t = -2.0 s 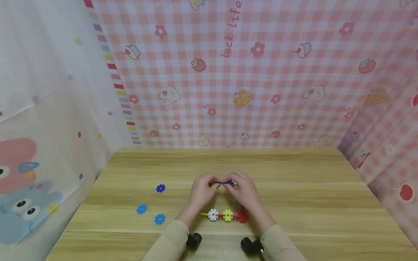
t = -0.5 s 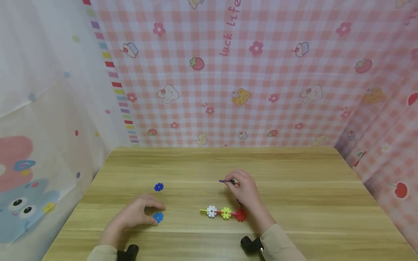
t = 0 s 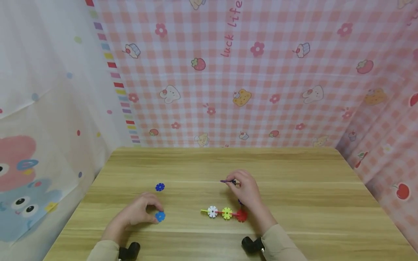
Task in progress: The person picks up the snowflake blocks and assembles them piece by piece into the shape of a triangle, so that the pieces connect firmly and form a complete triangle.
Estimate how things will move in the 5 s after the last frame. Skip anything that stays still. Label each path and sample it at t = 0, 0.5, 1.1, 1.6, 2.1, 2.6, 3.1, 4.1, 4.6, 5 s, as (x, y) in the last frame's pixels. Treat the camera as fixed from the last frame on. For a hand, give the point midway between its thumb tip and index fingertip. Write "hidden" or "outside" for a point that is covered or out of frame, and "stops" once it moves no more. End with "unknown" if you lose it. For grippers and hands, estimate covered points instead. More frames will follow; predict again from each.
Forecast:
light blue snowflake block: (160, 217) (161, 212) (177, 194) (209, 185) (216, 180) (217, 181) (220, 182) (221, 181) stops
left hand: (162, 213) (163, 208) (178, 190) (207, 182) (213, 176) (213, 178) (216, 178) (211, 178) (172, 177) (158, 180)

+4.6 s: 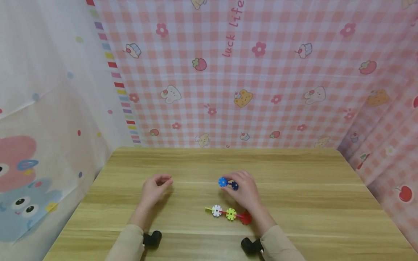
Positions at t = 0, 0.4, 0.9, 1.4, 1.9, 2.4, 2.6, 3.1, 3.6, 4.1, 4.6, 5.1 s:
light blue snowflake block: (141, 208) (141, 208) (141, 208) (141, 208) (141, 208) (138, 200) (148, 198) (191, 187) (214, 181) (217, 181) stops
left hand: (172, 177) (158, 180) (148, 192) (146, 202) (145, 204) (144, 196) (152, 193) (189, 183) (212, 178) stops

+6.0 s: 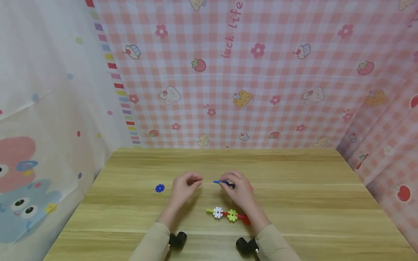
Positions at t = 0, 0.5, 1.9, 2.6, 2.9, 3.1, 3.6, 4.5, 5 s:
dark blue snowflake block: (160, 188) (160, 188) (160, 188) (158, 188) (159, 188) (159, 188) (168, 187) (210, 179) (212, 180)
left hand: (201, 178) (175, 173) (163, 183) (162, 186) (162, 185) (162, 185) (169, 182) (209, 176) (211, 178)

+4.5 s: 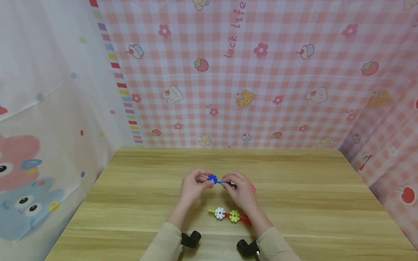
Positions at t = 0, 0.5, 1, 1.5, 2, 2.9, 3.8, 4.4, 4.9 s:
multicolored snowflake block chain: (234, 216) (236, 216) (237, 216) (237, 216) (237, 217) (238, 217) (238, 216) (229, 206) (226, 201)
light blue snowflake block: (219, 182) (221, 181) (222, 180) (226, 179) (230, 179) (234, 178) (234, 178) hidden hidden
dark blue snowflake block: (212, 179) (214, 180) (216, 178) (219, 177) (223, 177) (227, 176) (227, 176) (226, 172) (230, 170)
left hand: (211, 176) (213, 178) (214, 176) (211, 181) (211, 194) (221, 205) (223, 198) (221, 183) (225, 176)
right hand: (220, 180) (221, 179) (222, 178) (225, 177) (229, 178) (232, 177) (231, 177) (229, 169) (229, 165)

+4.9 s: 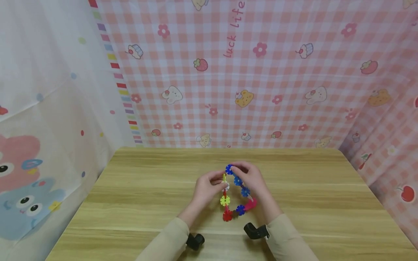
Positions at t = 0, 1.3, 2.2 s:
multicolored snowflake block chain: (225, 201) (224, 199) (215, 197)
light blue snowflake block: (238, 181) (235, 183) (229, 181)
dark blue snowflake block: (230, 170) (227, 170) (221, 169)
right hand: (229, 164) (227, 164) (234, 186)

